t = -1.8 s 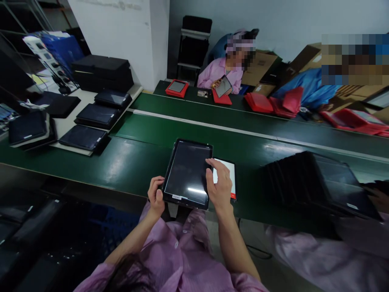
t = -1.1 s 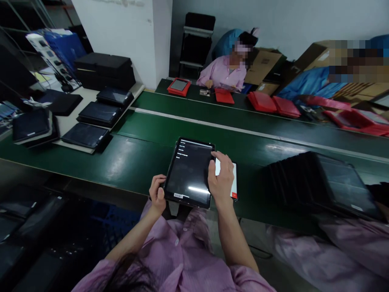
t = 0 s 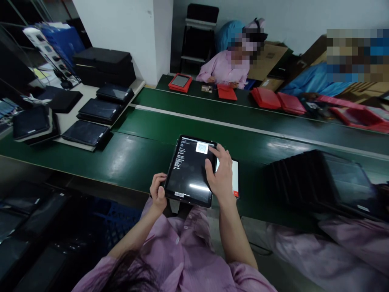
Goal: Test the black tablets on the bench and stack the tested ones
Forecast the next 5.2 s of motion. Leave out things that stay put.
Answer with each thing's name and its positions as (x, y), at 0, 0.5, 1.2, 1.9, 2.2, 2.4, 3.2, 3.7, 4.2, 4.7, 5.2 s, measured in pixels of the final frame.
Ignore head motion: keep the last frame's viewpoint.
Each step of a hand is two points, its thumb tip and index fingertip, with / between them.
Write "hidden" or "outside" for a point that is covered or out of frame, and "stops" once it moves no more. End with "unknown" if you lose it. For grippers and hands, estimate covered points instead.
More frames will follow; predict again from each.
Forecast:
black tablet: (191, 170) (190, 170) (191, 172) (191, 171) (191, 172) (190, 173) (246, 175) (231, 173) (229, 175) (234, 177) (234, 177)
left hand: (160, 186)/(167, 182) (159, 186)/(166, 182) (160, 185)/(167, 182) (160, 185)/(167, 182) (160, 184)/(167, 181) (155, 178)/(167, 177) (209, 150)/(207, 151) (211, 150)/(210, 149) (211, 152)/(212, 150) (211, 147)/(212, 145) (177, 136)/(185, 139)
right hand: (207, 160)/(212, 147) (212, 159)/(221, 145) (210, 159)/(216, 145) (211, 163)/(208, 154) (211, 163)/(205, 158) (218, 162)/(215, 155) (263, 179)/(264, 172) (243, 175)/(244, 170) (242, 175)/(242, 172) (210, 189)/(212, 174) (187, 200)/(211, 175)

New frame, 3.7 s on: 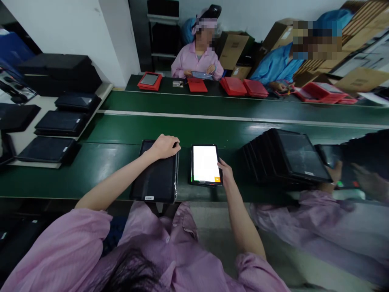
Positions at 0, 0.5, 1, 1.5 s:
left hand: (178, 145)/(178, 144) (178, 147)/(180, 145) (176, 142)/(178, 141) (142, 138)/(152, 139)
right hand: (216, 163)/(218, 158) (215, 164)/(216, 160) (176, 184)/(178, 169) (155, 200)/(177, 170)

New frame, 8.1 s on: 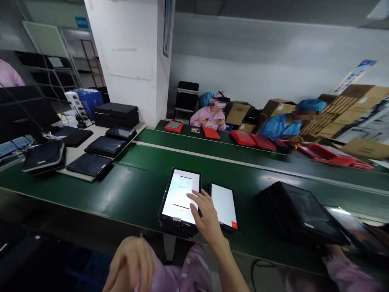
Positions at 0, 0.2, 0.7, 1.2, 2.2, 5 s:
right hand: (191, 204)/(187, 195) (195, 205)/(190, 196) (197, 194)/(194, 187) (193, 194)/(189, 187) (188, 197)/(184, 187) (199, 187)/(199, 178)

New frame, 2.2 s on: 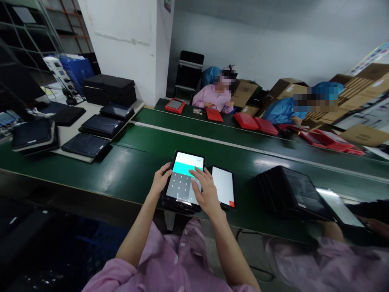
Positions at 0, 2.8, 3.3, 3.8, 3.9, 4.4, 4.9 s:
right hand: (193, 180)/(189, 170) (203, 170)/(203, 160) (204, 170)/(204, 163) (201, 167)/(199, 161) (201, 167)/(198, 160) (199, 170)/(196, 162) (198, 172)/(195, 166)

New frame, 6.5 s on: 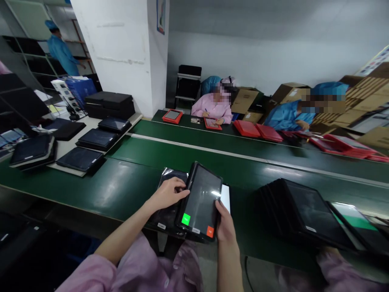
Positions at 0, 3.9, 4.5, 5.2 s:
black tablet: (201, 202) (218, 201) stops
black tablet: (167, 203) (169, 195) stops
left hand: (189, 190)/(188, 187) (151, 207)/(154, 205) (151, 203)/(154, 203) (156, 191)/(155, 185)
right hand: (214, 199)/(211, 196) (175, 214)/(188, 194) stops

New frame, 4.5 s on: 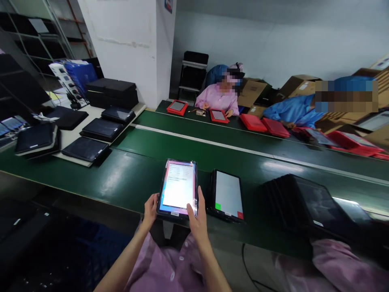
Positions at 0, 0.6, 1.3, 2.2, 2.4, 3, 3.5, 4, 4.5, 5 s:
left hand: (159, 196)/(162, 195) (166, 185)/(163, 178) unknown
right hand: (190, 204)/(199, 189) (190, 207)/(201, 191) (191, 207)/(201, 191) (185, 187)/(184, 179) (188, 185)/(185, 179) (173, 199)/(170, 187) (192, 189)/(190, 181) (189, 187)/(186, 181) (193, 189)/(190, 181) (188, 188)/(185, 180)

